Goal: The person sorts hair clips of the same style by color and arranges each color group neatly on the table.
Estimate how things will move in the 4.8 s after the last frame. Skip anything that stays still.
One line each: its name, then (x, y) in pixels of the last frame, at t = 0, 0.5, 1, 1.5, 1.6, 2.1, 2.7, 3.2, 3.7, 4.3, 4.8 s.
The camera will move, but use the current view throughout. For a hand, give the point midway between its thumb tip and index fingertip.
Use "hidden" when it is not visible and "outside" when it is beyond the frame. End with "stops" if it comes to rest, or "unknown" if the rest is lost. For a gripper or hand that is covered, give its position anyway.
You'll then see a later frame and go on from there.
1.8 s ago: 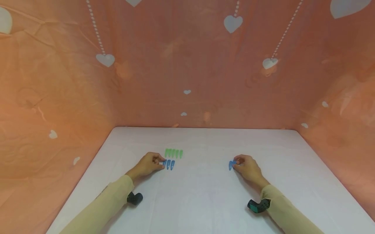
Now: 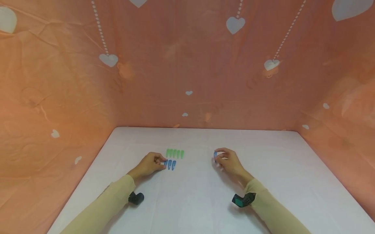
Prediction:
blue hair clip: (215, 155) (202, 157) (190, 161) (180, 163) (179, 163) stops
right hand: (213, 156) (200, 158) (187, 162) (178, 163) (177, 163) (175, 164) (176, 164) (176, 165) (176, 165) (177, 164) (186, 162)

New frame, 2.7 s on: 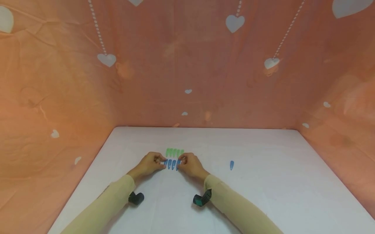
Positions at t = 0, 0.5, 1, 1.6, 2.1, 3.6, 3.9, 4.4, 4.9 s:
right hand: (176, 164) (176, 164) (176, 164) (177, 163) (186, 162) (223, 158) (231, 158) (231, 162) (228, 163)

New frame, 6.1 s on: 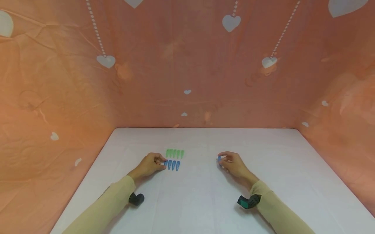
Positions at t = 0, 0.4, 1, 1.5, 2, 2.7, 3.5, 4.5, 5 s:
blue hair clip: (219, 159) (213, 160) (203, 160) (196, 160) (190, 161) (186, 163) (183, 164) stops
right hand: (217, 160) (211, 160) (201, 160) (194, 161) (188, 162) (184, 163) (181, 163) stops

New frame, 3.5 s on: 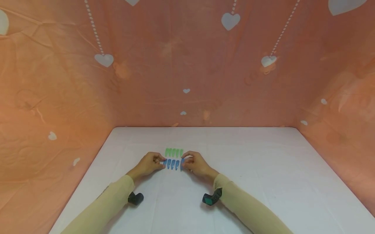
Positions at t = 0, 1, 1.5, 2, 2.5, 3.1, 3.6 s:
left hand: (163, 164) (163, 164) (163, 164) (163, 164) (164, 163) (163, 161) (163, 149)
right hand: (180, 162) (179, 164) (179, 164) (179, 164) (180, 164) (181, 160) (186, 153)

